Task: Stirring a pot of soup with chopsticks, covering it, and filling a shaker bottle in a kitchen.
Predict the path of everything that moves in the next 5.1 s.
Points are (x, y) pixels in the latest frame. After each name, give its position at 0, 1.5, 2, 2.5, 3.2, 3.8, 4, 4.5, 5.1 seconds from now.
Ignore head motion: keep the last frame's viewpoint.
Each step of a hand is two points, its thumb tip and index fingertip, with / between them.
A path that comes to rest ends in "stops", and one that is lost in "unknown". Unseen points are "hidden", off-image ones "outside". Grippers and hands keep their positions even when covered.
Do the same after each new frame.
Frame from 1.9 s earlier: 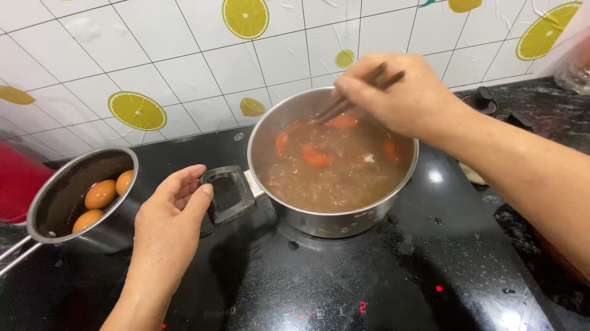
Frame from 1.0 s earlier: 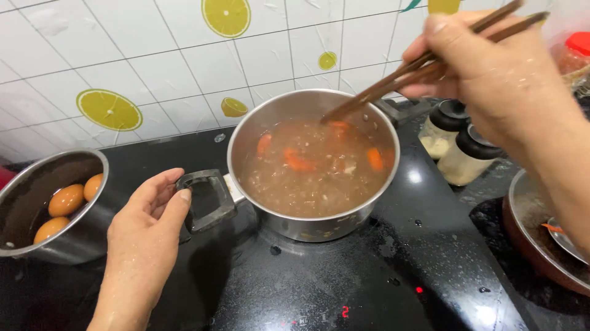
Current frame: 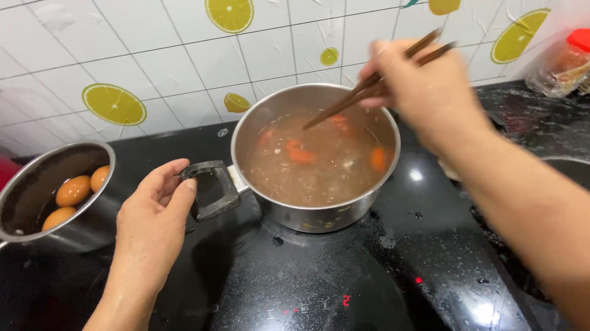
pair of brown wooden chopsticks: (376, 83) (467, 69) (514, 69) (571, 69) (379, 71) (348, 101) (321, 108) (348, 90) (367, 131)
left hand: (189, 190)/(185, 168) (194, 177)/(192, 159) (194, 177)/(194, 158) (190, 175)/(189, 156) (185, 188)/(185, 167) (186, 187)/(184, 167) (191, 185)/(189, 165) (187, 191)/(186, 169) (182, 193)/(180, 170)
right hand: (379, 49)/(365, 70) (502, 26)/(478, 53) unknown

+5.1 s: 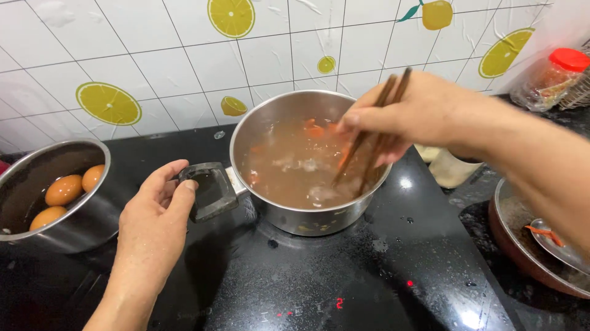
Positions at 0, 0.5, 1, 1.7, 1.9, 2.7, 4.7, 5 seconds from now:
pair of brown wooden chopsticks: (373, 131) (312, 123) (366, 95) (308, 121) (322, 100) (337, 77) (456, 71) (382, 118)
right hand: (346, 126)/(340, 138) (314, 88)/(302, 105) (349, 77)/(340, 85) (316, 88)/(303, 104) (330, 66)/(317, 79) (343, 38)/(330, 66) (457, 57)/(444, 56) (368, 121)/(367, 131)

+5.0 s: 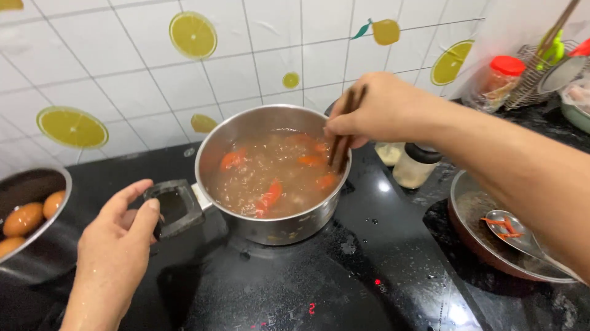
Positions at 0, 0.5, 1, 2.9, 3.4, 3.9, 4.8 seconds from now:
pair of brown wooden chopsticks: (345, 129) (283, 166) (302, 141) hidden hidden hidden (307, 158)
left hand: (152, 209)/(150, 189) (154, 215)/(149, 194) (152, 219)/(149, 197) (170, 216)/(167, 197) (171, 210)/(167, 191) (171, 211)/(167, 192) (167, 218)/(162, 197)
right hand: (332, 132)/(332, 141) (275, 149)/(269, 157) (290, 127)/(283, 133) unknown

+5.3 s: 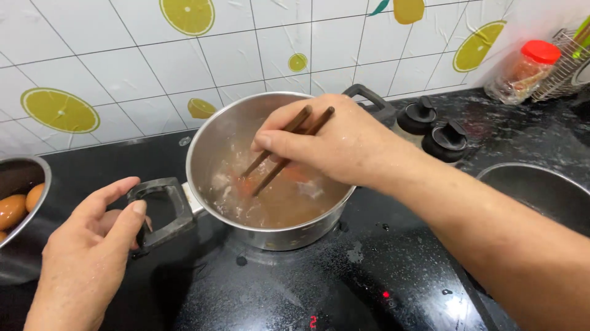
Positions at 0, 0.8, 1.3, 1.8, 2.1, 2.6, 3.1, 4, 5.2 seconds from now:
pair of brown wooden chopsticks: (286, 150) (334, 74) (385, 75) (568, 71) (358, 107) (344, 94) (313, 116) (342, 79) (377, 67)
left hand: (139, 214)/(135, 188) (141, 210)/(139, 185) (142, 204)/(139, 181) (152, 207)/(149, 185) (151, 199)/(149, 179) (165, 191)/(163, 169) (163, 193)/(161, 171) (161, 195)/(159, 172) (164, 190)/(162, 168)
right hand: (266, 142)/(258, 147) (347, 20)/(331, 54) (407, 28)/(394, 52) outside (358, 63)/(339, 89) (344, 58)/(331, 85) (303, 88)/(298, 112) (348, 44)/(339, 72) (388, 25)/(373, 51)

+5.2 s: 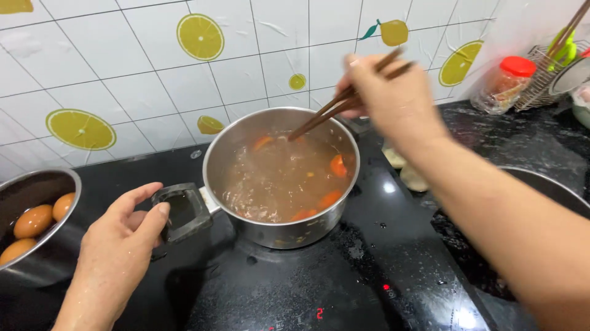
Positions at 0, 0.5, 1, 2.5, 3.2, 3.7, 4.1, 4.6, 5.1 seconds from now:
pair of brown wooden chopsticks: (350, 97) (451, 111) (541, 124) (319, 116) (290, 162) (322, 117) (344, 157) (294, 161) (299, 142)
left hand: (162, 213)/(160, 193) (170, 212)/(169, 192) (171, 212)/(169, 191) (167, 229)/(164, 208) stops

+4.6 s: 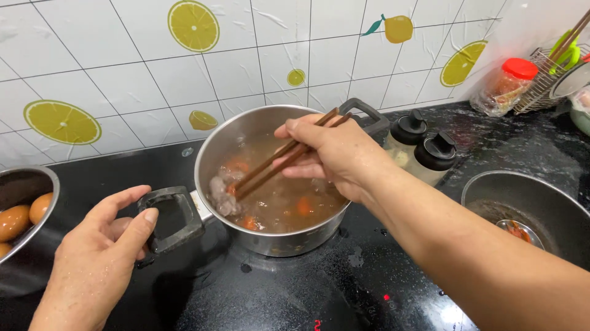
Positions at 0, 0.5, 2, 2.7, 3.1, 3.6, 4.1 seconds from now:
pair of brown wooden chopsticks: (290, 154) (296, 133) (291, 130) (311, 141) (315, 120) (304, 155) (298, 157)
right hand: (292, 125)/(280, 137) (314, 99)/(297, 110) (299, 102)/(286, 110) (302, 127)/(292, 130) (306, 105)/(296, 110) (293, 138)/(285, 145) (301, 125)/(289, 138)

